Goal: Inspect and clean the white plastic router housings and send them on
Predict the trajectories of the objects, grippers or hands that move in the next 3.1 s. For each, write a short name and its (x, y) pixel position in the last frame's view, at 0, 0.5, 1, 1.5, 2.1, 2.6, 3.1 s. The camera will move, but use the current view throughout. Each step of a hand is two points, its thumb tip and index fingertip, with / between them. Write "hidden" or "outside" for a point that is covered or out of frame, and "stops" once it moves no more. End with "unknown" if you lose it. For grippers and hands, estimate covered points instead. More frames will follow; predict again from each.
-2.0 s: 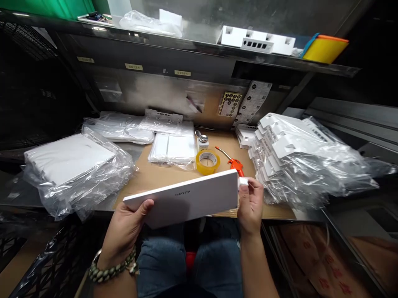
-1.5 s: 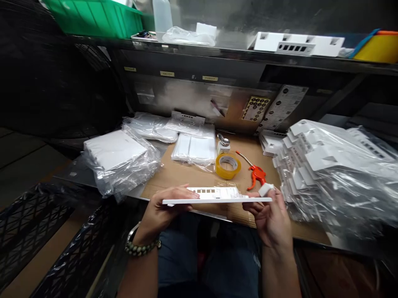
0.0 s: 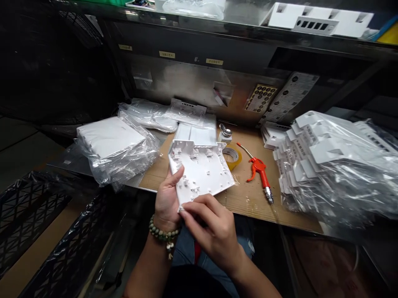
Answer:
white plastic router housing: (201, 172) (184, 178) (184, 178) (191, 191) (206, 191) (210, 192) (209, 198)
small white cleaning pad: (181, 210) (244, 185) (239, 185) (249, 156) (258, 157) (248, 161) (215, 166)
left hand: (181, 167)/(184, 156) (145, 170)/(162, 156) (145, 171)/(162, 156) (156, 184)/(159, 162) (176, 186)/(176, 162) (201, 190)/(184, 165) (212, 192)/(196, 164)
right hand: (191, 212)/(186, 208) (249, 189)/(247, 184) (243, 190)/(241, 186) (259, 159)/(256, 155) (264, 160)/(263, 156) (254, 165)/(256, 161) (228, 169)/(226, 163)

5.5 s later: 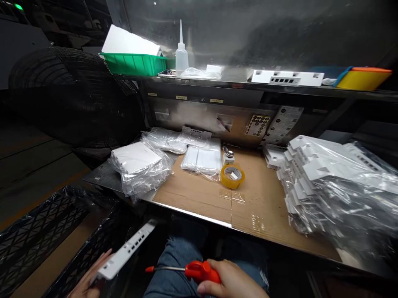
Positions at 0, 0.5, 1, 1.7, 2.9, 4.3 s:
white plastic router housing: hidden hidden (172, 232) (269, 224) (223, 197) (245, 202)
red air blow gun: (200, 272) (218, 248) (263, 184) stops
right hand: (195, 290)/(205, 282) (219, 256)/(216, 258) (252, 192)/(254, 186) (312, 244)/(291, 230) (253, 197)/(240, 196) (274, 219)/(276, 210)

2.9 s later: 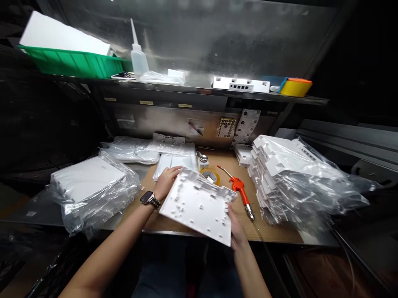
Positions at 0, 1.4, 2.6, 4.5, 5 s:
white plastic router housing: (199, 207) (220, 208) hidden hidden hidden
stack of bagged router housings: (295, 180) (295, 180) (295, 180) hidden outside
left hand: (181, 176)/(187, 170) (212, 265)/(212, 225) unknown
right hand: (227, 202)/(216, 201) (246, 222)/(249, 210) (384, 228)/(367, 221) unknown

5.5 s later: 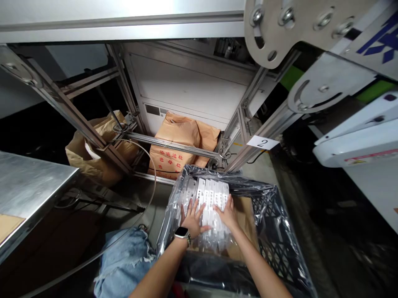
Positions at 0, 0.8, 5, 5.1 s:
left hand: (209, 225)/(204, 203) (206, 236)/(209, 210) unknown
right hand: (216, 206)/(229, 195) (218, 221)/(226, 203) unknown

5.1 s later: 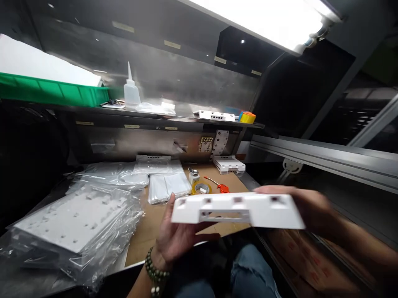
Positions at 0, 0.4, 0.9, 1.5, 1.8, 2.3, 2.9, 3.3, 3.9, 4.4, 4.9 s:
white plastic router housing: (238, 210) (173, 213) (184, 216) (206, 206) (202, 215) (197, 223) (199, 222) (207, 217) (171, 231) (169, 228) (172, 215)
small white cleaning pad: (203, 191) (203, 191) (203, 191) (203, 191) (203, 191) (203, 191) (203, 191) (203, 191) (203, 190) (197, 167) (196, 172)
left hand: (173, 193)/(206, 201) (135, 204)/(152, 200) (140, 220)/(155, 209) (182, 218)/(186, 205) (159, 224)/(173, 210) (149, 227)/(165, 212) (175, 225)/(169, 218) (192, 229)/(188, 225) (146, 238)/(151, 214) (142, 234)/(149, 213) (146, 216)/(159, 197)
right hand: (268, 197)/(257, 190) (214, 197)/(204, 194) (212, 198)/(206, 192) (228, 201)/(221, 196) (235, 205)/(225, 202) (233, 209)/(222, 205) (229, 217)/(223, 208) (228, 215)/(227, 209) (207, 195)/(205, 191) (199, 170)/(197, 168) (197, 170)/(196, 171)

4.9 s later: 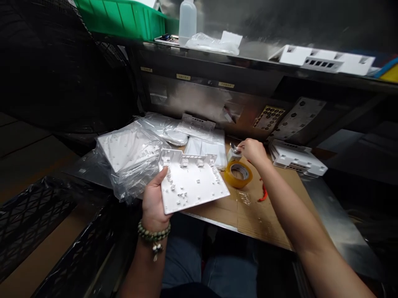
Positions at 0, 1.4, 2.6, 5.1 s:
white plastic router housing: (193, 182) (207, 185) (194, 198) (200, 197)
small white cleaning pad: (239, 149) (208, 214) (253, 199) hidden
red air blow gun: (264, 193) (264, 193) (264, 193) (271, 188)
left hand: (168, 171)/(185, 158) (189, 171)/(198, 164) (159, 184)/(176, 176) (156, 178)/(185, 167)
right hand: (241, 147)/(239, 148) (209, 220)/(205, 217) (256, 203)/(252, 200) (274, 198)/(276, 197)

